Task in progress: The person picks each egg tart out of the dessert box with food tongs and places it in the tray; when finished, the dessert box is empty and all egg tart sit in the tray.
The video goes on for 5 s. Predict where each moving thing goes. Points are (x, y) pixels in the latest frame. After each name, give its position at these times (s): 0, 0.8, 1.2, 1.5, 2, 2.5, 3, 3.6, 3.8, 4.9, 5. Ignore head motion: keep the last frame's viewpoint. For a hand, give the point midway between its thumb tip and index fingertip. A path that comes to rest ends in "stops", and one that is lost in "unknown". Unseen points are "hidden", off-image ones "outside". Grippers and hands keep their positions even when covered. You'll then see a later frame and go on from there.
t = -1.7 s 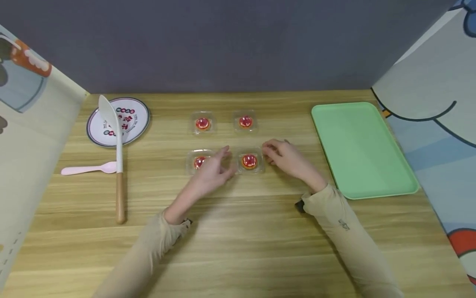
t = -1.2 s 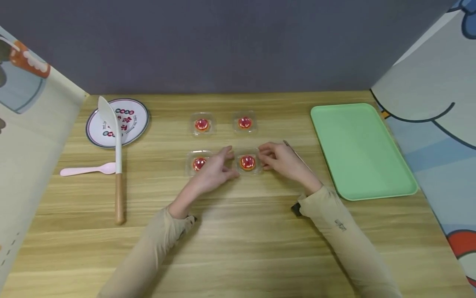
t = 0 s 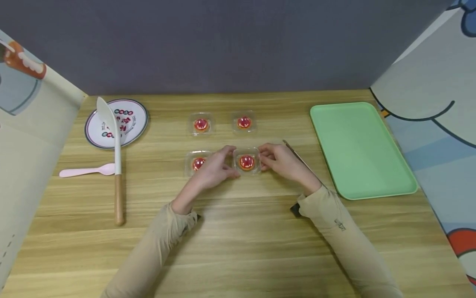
clear plastic dome lid: (247, 161) (248, 160) (248, 159) (252, 151) (267, 161) (277, 180) (280, 192) (281, 195) (280, 195) (280, 195) hidden
left hand: (239, 162) (239, 162) (239, 160) (242, 153) (254, 164) (267, 180) (270, 190) (270, 192) (265, 188) (183, 164) (184, 166)
right hand: (260, 155) (261, 154) (262, 151) (267, 146) (287, 153) (292, 171) (291, 180) (291, 179) (294, 176) (221, 157) (217, 158)

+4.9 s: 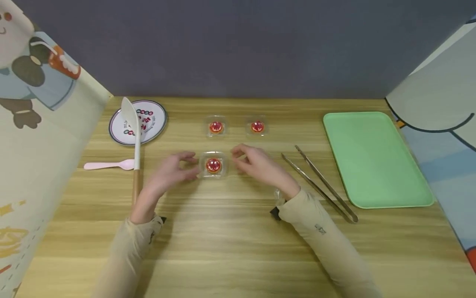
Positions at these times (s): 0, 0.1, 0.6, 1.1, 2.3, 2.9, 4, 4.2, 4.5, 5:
clear plastic dome lid: (213, 165) (213, 165) (214, 164) (213, 164) (214, 163) (215, 162) (210, 156) (202, 151) (189, 155) (173, 158)
left hand: (198, 162) (199, 165) (203, 166) (203, 166) (204, 164) (205, 163) (198, 156) (189, 155) (176, 151) (157, 156)
right hand: (234, 157) (230, 158) (227, 163) (224, 160) (225, 160) (225, 161) (221, 148) (214, 142) (200, 137) (182, 146)

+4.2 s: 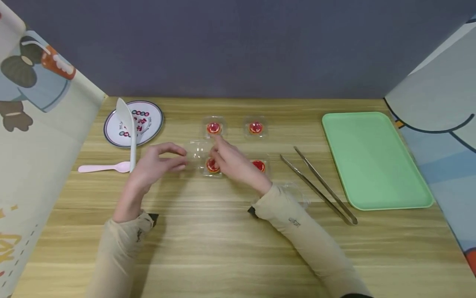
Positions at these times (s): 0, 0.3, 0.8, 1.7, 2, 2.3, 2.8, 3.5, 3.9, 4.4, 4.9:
clear plastic dome lid: (199, 153) (186, 157) (169, 160) (167, 170) stops
left hand: (186, 157) (172, 153) (153, 158) (148, 162) (149, 149) (166, 135) (193, 125) (203, 131) stops
right hand: (211, 143) (197, 138) (179, 147) (180, 159) (192, 136) (211, 116) (225, 113) (225, 120) (226, 123) stops

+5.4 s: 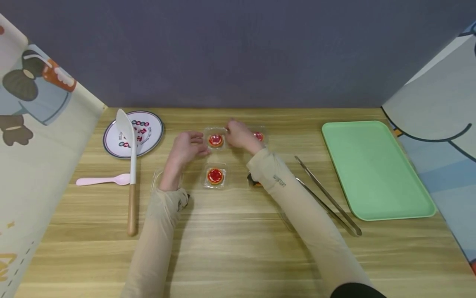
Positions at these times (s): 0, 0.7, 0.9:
clear plastic dome lid: (215, 138) (208, 134) (200, 132)
left hand: (206, 141) (197, 135) (189, 132)
right hand: (227, 135) (222, 125) (213, 122)

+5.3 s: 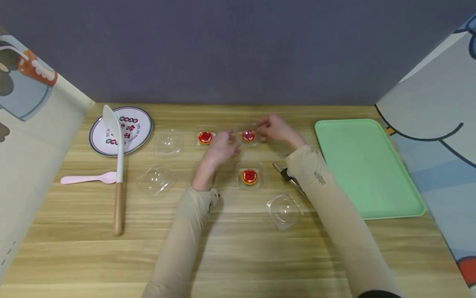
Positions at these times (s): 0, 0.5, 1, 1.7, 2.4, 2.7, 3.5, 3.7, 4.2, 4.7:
clear plastic dome lid: (248, 135) (249, 138) (249, 139) (248, 139) (247, 137) (247, 135) (267, 122) (271, 127) (276, 133) (278, 131)
left hand: (238, 136) (238, 142) (238, 143) (238, 144) (237, 140) (237, 138) (257, 126) (261, 125) (268, 135) (270, 136)
right hand: (261, 128) (262, 134) (261, 134) (261, 134) (260, 133) (260, 129) (284, 117) (290, 117) (292, 128) (292, 129)

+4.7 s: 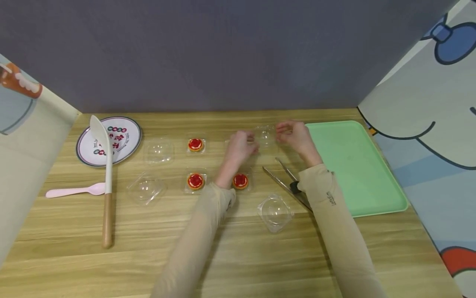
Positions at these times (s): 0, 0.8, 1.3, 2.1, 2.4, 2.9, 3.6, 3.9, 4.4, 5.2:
metal food tongs: (297, 195) (297, 195) (297, 195) (297, 195) (300, 194) (300, 188) (306, 180) (305, 175) (283, 182) (277, 181)
left hand: (259, 140) (262, 138) (239, 143) (232, 176) (235, 179) stops
right hand: (279, 132) (280, 130) (295, 140) (311, 196) (310, 201) (316, 196) (323, 191) (324, 185) (304, 189) (293, 186)

